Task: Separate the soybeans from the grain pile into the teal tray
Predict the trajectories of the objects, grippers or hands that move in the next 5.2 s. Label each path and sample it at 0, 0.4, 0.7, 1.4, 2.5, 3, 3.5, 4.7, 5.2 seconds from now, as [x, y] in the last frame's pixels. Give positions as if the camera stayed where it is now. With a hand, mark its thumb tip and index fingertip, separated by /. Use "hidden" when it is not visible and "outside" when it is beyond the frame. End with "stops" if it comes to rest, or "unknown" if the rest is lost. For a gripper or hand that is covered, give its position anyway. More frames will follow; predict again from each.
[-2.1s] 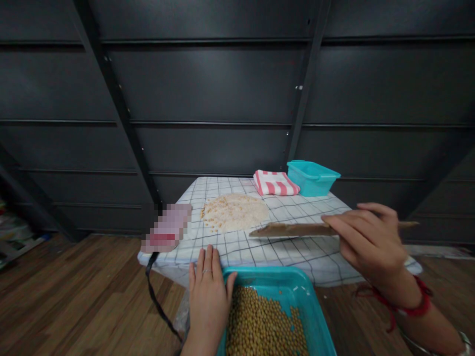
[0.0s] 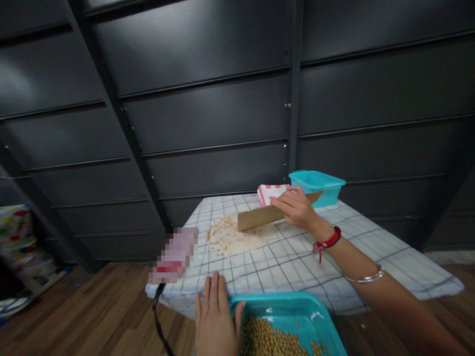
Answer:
brown cardboard strip: [276, 213] [273, 215] [278, 218] [266, 233] [279, 241] [282, 239] [282, 239] [281, 252] [281, 253]
right hand: [281, 203]/[270, 206] [279, 206]/[267, 209] [283, 207]/[271, 211] [275, 227]/[261, 231] [292, 230]/[272, 232] [297, 230]/[275, 231] [295, 231]/[277, 233] [297, 244]/[278, 244] [295, 244]/[277, 247]

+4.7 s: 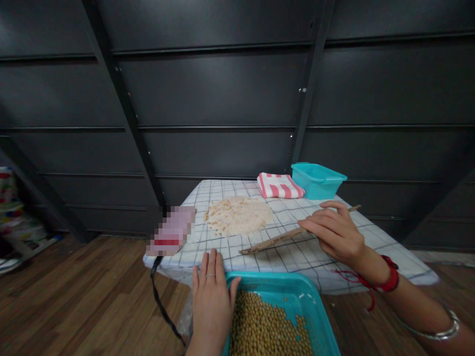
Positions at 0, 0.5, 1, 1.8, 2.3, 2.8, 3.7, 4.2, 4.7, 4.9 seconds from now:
brown cardboard strip: [297, 232] [297, 234] [307, 234] [342, 232] [350, 241] [324, 250] [325, 213] [319, 218] [322, 219] [325, 224]
right hand: [314, 226]/[296, 225] [312, 227]/[294, 227] [324, 228]/[308, 228] [357, 225]/[335, 225] [357, 230]/[333, 227] [329, 247]/[307, 246] [331, 205]/[315, 203] [326, 209]/[311, 209] [330, 210]/[314, 210] [333, 214]/[317, 213]

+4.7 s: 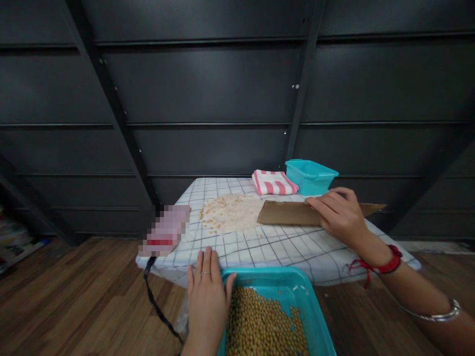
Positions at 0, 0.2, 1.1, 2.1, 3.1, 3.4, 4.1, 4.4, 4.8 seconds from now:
brown cardboard strip: [313, 213] [317, 217] [324, 222] [323, 229] [326, 243] [334, 246] [298, 194] stops
right hand: [321, 203]/[306, 204] [324, 207]/[309, 207] [333, 214]/[316, 214] [339, 219]/[317, 219] [345, 236]/[321, 240] [361, 243]/[334, 245] [301, 183]/[288, 183] [303, 185]/[289, 186] [305, 183]/[292, 182]

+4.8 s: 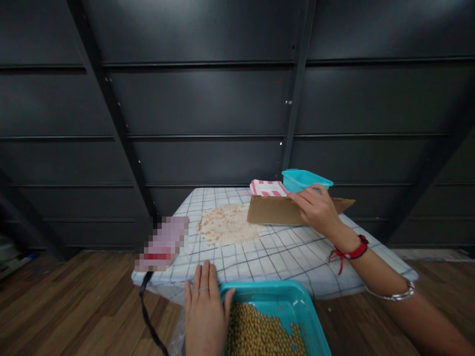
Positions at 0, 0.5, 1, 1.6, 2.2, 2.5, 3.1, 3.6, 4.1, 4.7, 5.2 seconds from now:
brown cardboard strip: [295, 211] [292, 211] [291, 211] [297, 204] [273, 192] [268, 198] [265, 195] [262, 200] [263, 198] [260, 197] [264, 199]
right hand: [299, 199]/[287, 197] [297, 199]/[284, 199] [293, 199]/[281, 198] [298, 192]/[288, 191] [263, 184]/[261, 184] [260, 188]/[258, 189] [257, 185]/[254, 186] [263, 187]/[253, 188] [259, 187]/[252, 188] [257, 187]/[250, 188] [261, 186]/[254, 185]

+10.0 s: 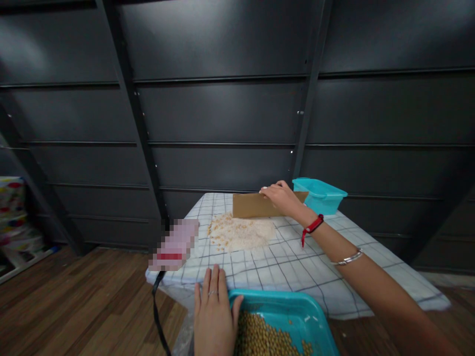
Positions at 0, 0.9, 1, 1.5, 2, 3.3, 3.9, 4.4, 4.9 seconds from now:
brown cardboard strip: [268, 205] [275, 208] [277, 208] [253, 200] [259, 206] [245, 208] [259, 207] [258, 215] [259, 220]
right hand: [266, 195]/[261, 197] [276, 196]/[268, 199] [279, 195]/[271, 197] [249, 191]/[245, 193] [260, 198]/[253, 202] [254, 200]/[245, 202] [272, 199]/[264, 201] [270, 207]/[263, 210] [273, 209]/[262, 213]

